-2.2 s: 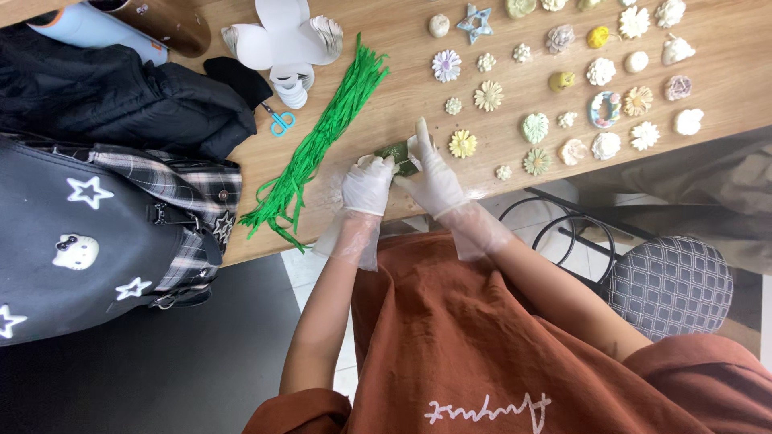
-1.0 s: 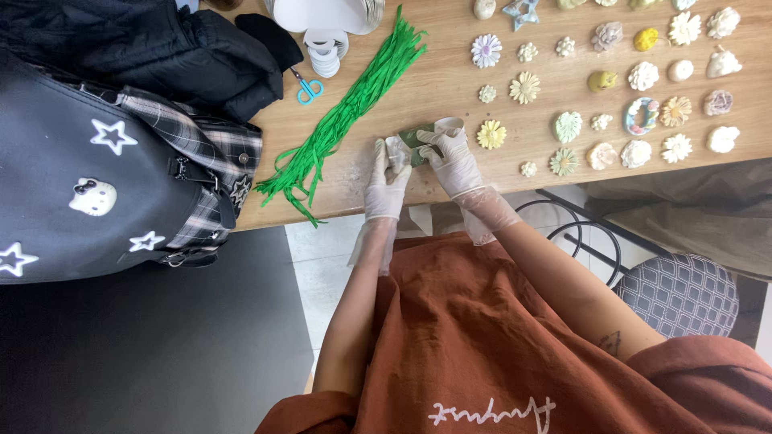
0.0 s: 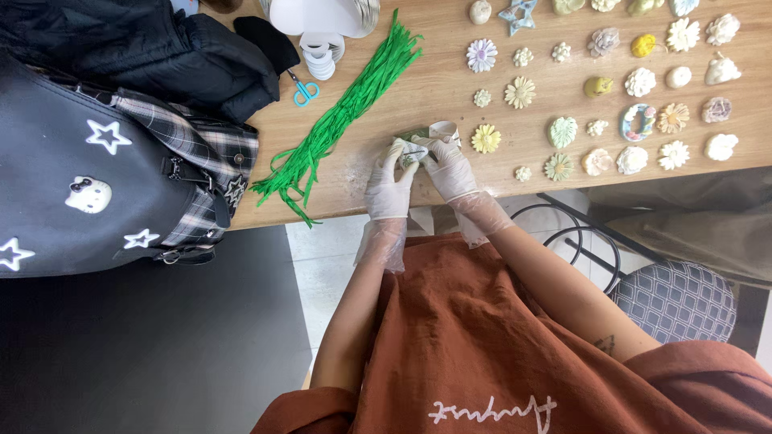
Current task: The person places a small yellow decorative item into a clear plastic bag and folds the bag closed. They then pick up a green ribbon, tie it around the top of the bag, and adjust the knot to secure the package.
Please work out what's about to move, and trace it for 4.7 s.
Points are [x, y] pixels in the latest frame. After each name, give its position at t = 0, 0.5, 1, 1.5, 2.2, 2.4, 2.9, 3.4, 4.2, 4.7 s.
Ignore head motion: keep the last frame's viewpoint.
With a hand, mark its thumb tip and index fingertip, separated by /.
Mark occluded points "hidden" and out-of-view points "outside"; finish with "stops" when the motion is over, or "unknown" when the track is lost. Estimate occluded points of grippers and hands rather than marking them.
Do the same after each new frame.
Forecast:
small green and white leaf-print gift box: [417, 146] [419, 147] [420, 147] [419, 155] [419, 156] [413, 153] [400, 147] [405, 141] [415, 138] [421, 138]
left hand: [416, 165]/[399, 143] [417, 157]/[407, 145] [418, 156]/[411, 143] [410, 155]/[415, 148] [413, 137]/[422, 136] [367, 161]/[373, 155] [380, 150]/[384, 142] [399, 143]/[383, 129] [403, 145]/[391, 122] [411, 146]/[396, 115]
right hand: [420, 158]/[417, 141] [421, 155]/[416, 140] [432, 148]/[432, 126] [430, 155]/[430, 141] [431, 145]/[414, 120] [424, 148]/[415, 139] [419, 139]/[412, 129] [418, 140]/[414, 121] [424, 141]/[420, 131] [436, 126]/[435, 128]

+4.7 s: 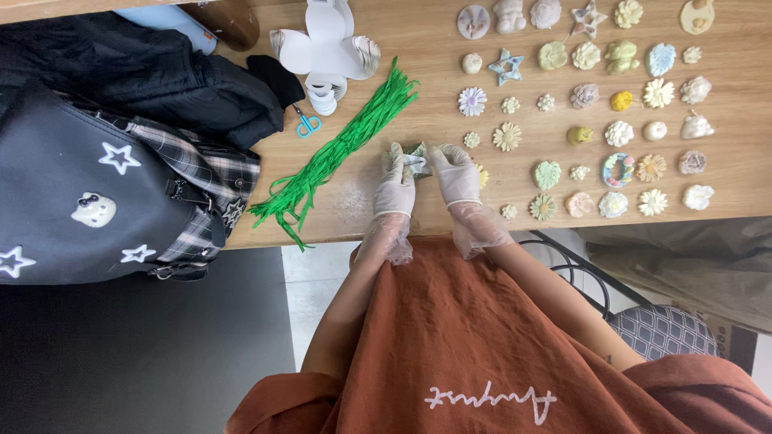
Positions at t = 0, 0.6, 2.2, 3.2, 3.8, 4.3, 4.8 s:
small green and white leaf-print gift box: [417, 162] [415, 156] [384, 175] stops
left hand: [408, 170]/[395, 141] [412, 166]/[396, 141] [434, 219]/[417, 222] [372, 241]/[361, 243] [312, 255]/[310, 258] [298, 252]/[294, 250] [287, 225]/[267, 219]
right hand: [431, 151]/[430, 153] [427, 157]/[438, 154] [406, 141]/[392, 140] [331, 175]/[331, 165] [292, 181]/[290, 183] [288, 200]/[275, 199] [298, 200]/[289, 196]

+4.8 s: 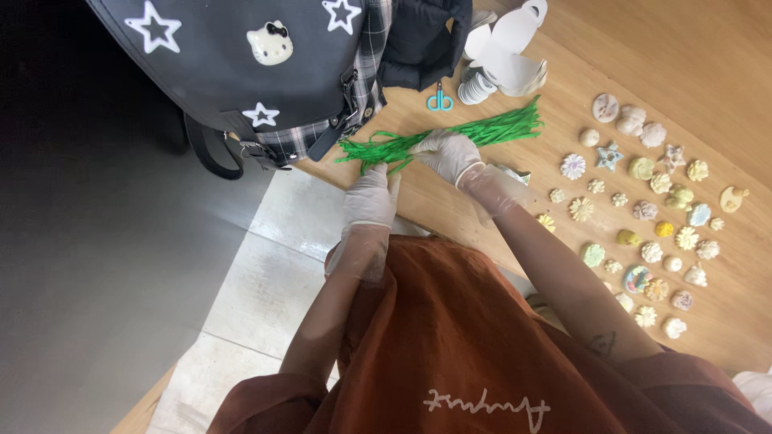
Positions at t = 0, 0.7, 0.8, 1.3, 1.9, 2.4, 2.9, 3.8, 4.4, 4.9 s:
small green and white leaf-print gift box: [515, 181] [515, 181] [515, 181] [515, 181] [515, 181] [515, 181] [531, 182] outside outside outside
single green ribbon strand: [402, 163] [427, 156] [436, 149] [471, 109] [553, 85] [533, 282] [490, 223] outside outside outside
left hand: [397, 173]/[382, 159] [402, 169]/[393, 169] [404, 170]/[387, 148] [455, 164]/[440, 115] [448, 168]/[443, 125] [406, 189]/[417, 142] [494, 206]/[520, 159] outside outside outside
right hand: [417, 159]/[413, 151] [451, 128]/[448, 122] [471, 117]/[467, 114] [478, 112]/[475, 106] [582, 89]/[579, 82] [607, 239]/[598, 237] [533, 225]/[526, 221] outside outside outside

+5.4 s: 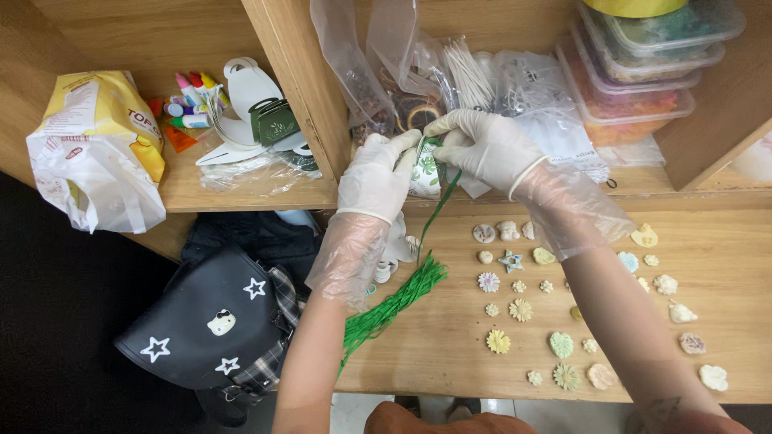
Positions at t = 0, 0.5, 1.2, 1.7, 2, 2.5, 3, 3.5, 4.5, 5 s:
small green and white leaf-print gift box: [425, 171] [425, 172] [418, 168] [438, 173] [431, 165] [403, 143] [432, 169] [413, 157] [423, 174] [409, 177]
single green ribbon strand: [449, 190] [443, 179] [443, 189] [434, 135] [427, 129] [426, 132] [428, 134] [416, 129] [426, 143] [408, 131]
left hand: [416, 153]/[416, 134] [414, 157]/[413, 134] [406, 137]/[400, 135] [373, 90]/[380, 85] [359, 60]/[373, 59] [366, 55]/[344, 18] [385, 69]/[378, 34] [383, 63]/[374, 24] [401, 54]/[400, 27] [421, 48]/[416, 14]
right hand: [436, 154]/[430, 137] [431, 141]/[427, 140] [432, 149]/[427, 133] [466, 144]/[452, 127] [445, 134]/[441, 120] [434, 128]/[439, 135] [456, 139]/[455, 135] [460, 118]/[439, 113] [494, 30]/[438, 20] [471, 57]/[426, 36]

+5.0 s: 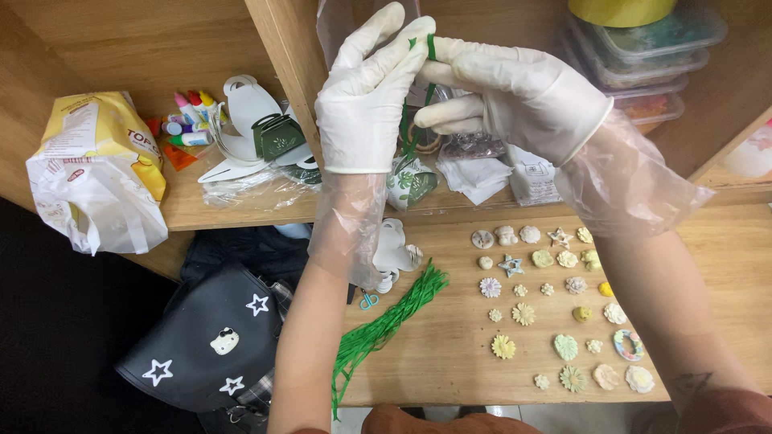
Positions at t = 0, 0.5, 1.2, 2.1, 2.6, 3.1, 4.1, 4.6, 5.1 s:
small green and white leaf-print gift box: [411, 183] [408, 175] [418, 195] [417, 193] [421, 193] [428, 200] [425, 195] [431, 211] [436, 195]
single green ribbon strand: [409, 139] [402, 147] [414, 163] [426, 156] [426, 156] [430, 170] [422, 129] [424, 137] [420, 120]
left hand: [419, 59]/[413, 26] [408, 49]/[401, 29] [412, 55]/[394, 53] [429, 78]/[408, 58] [415, 85]/[424, 67] [448, 94]/[451, 95] [419, 82]/[431, 81] [427, 89]/[437, 94] [414, 91]/[411, 80]
right hand: [467, 65]/[423, 47] [450, 58]/[443, 58] [465, 46]/[459, 39] [440, 56]/[438, 56] [468, 36]/[466, 17] [434, 70]/[431, 52] [453, 105]/[471, 97] [474, 114]/[456, 108] [428, 108]/[413, 104]

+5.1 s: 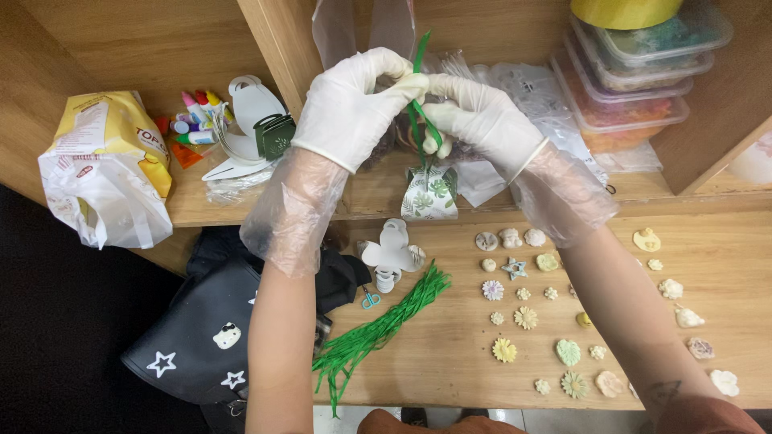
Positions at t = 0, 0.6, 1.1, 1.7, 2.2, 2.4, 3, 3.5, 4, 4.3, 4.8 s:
small green and white leaf-print gift box: [429, 194] [415, 197] [423, 183] [404, 187] [404, 187] [404, 187] [404, 187] [404, 187] [415, 196] [408, 197] [410, 190]
single green ribbon strand: [420, 121] [416, 101] [429, 149] [420, 158] [413, 156] [411, 154] [420, 161] [413, 164] [412, 161] [414, 168] [418, 164]
left hand: [415, 91]/[412, 81] [404, 74]/[408, 76] [365, 155]/[355, 150] [330, 180]/[322, 181] [323, 205]/[298, 205] [359, 214]/[343, 204] [391, 181]/[378, 165] [386, 198]/[378, 198] [385, 153]/[394, 152] [394, 158]/[396, 152] [410, 161]/[394, 157]
right hand: [429, 109]/[415, 104] [452, 96]/[451, 89] [520, 117]/[528, 107] [529, 128]/[530, 114] [516, 127]/[521, 106] [513, 136]/[531, 80] [472, 177]/[470, 144] [441, 167]/[444, 171] [443, 147]/[438, 145] stops

